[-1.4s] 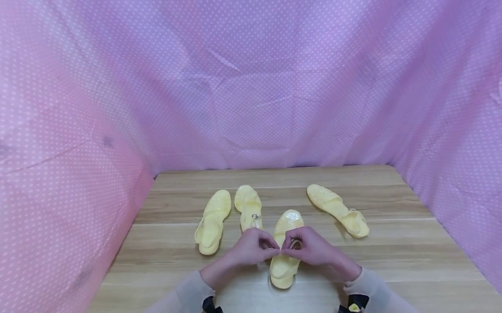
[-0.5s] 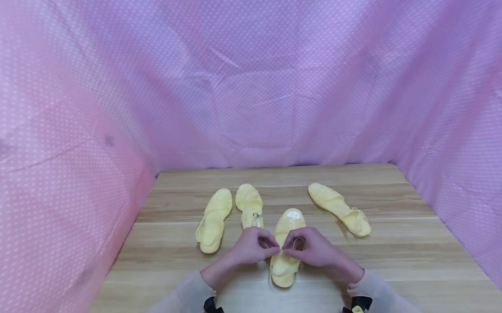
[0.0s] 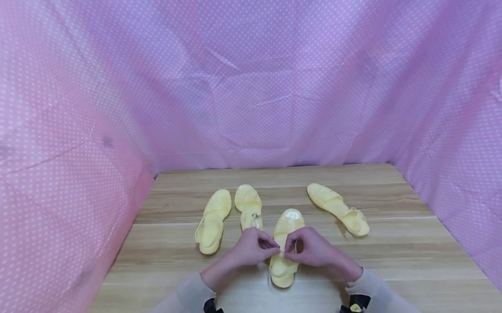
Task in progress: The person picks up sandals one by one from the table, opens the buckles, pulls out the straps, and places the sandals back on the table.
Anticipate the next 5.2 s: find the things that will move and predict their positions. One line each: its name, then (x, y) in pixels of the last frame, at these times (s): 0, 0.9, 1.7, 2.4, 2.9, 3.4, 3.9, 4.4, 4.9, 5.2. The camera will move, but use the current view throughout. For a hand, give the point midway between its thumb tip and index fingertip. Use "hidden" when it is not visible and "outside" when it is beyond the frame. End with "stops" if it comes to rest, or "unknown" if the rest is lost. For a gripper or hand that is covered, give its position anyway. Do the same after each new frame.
yellow plastic sandal: (287, 247) (287, 248) (286, 247) (288, 214) (278, 205) stops
yellow plastic sandal: (337, 207) (337, 207) (337, 207) (337, 207) (336, 210) (339, 209) (339, 208) (330, 202) (284, 232) (279, 257)
left hand: (279, 254) (280, 256) (285, 275) (283, 230) (306, 207) (323, 204) (323, 202) (308, 194) (262, 235) (252, 267)
right hand: (284, 259) (283, 260) (289, 220) (287, 190) (322, 193) (348, 213) (349, 222) (342, 216) (306, 248) (299, 271)

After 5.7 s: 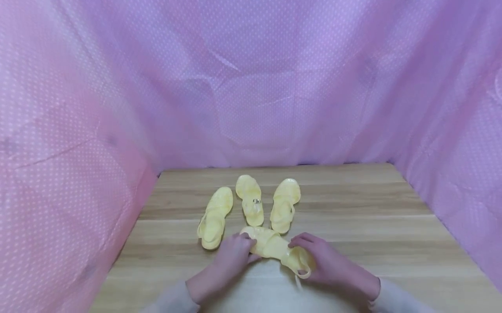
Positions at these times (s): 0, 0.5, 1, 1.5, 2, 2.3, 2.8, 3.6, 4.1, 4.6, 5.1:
left hand: (254, 259) (280, 252) (290, 254) (287, 248) (287, 246) (285, 246) (284, 245) (291, 246) (288, 247) (285, 243) (284, 244)
right hand: (294, 264) (297, 250) (293, 255) (287, 248) (288, 246) (288, 245) (288, 246) (291, 249) (290, 249) (289, 246) (288, 245)

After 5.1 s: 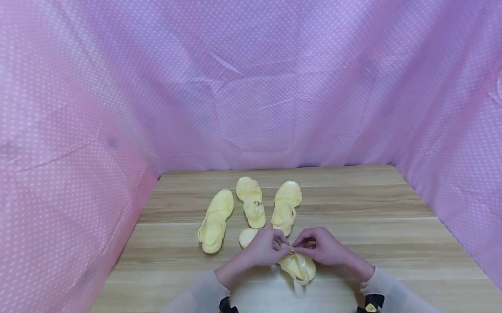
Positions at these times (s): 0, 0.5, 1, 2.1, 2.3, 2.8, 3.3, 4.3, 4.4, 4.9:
left hand: (289, 252) (287, 252) (290, 253) (292, 247) (289, 250) (289, 260) (285, 261) (285, 257) stops
right hand: (293, 253) (293, 253) (293, 253) (295, 246) (303, 233) (290, 253) (290, 255) (291, 252) stops

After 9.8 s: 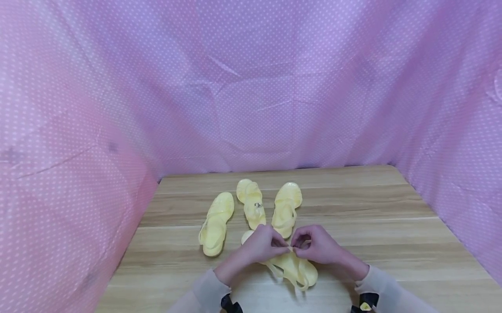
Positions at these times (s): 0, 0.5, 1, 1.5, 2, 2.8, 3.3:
yellow plastic sandal: (285, 261) (284, 260) (282, 257) (279, 257) (279, 256) (293, 243) (323, 211)
left hand: (288, 253) (277, 240) (253, 235) (250, 235) (251, 230) (267, 212) (295, 185)
right hand: (292, 252) (291, 253) (291, 273) (289, 273) (292, 275) (315, 267) (337, 231)

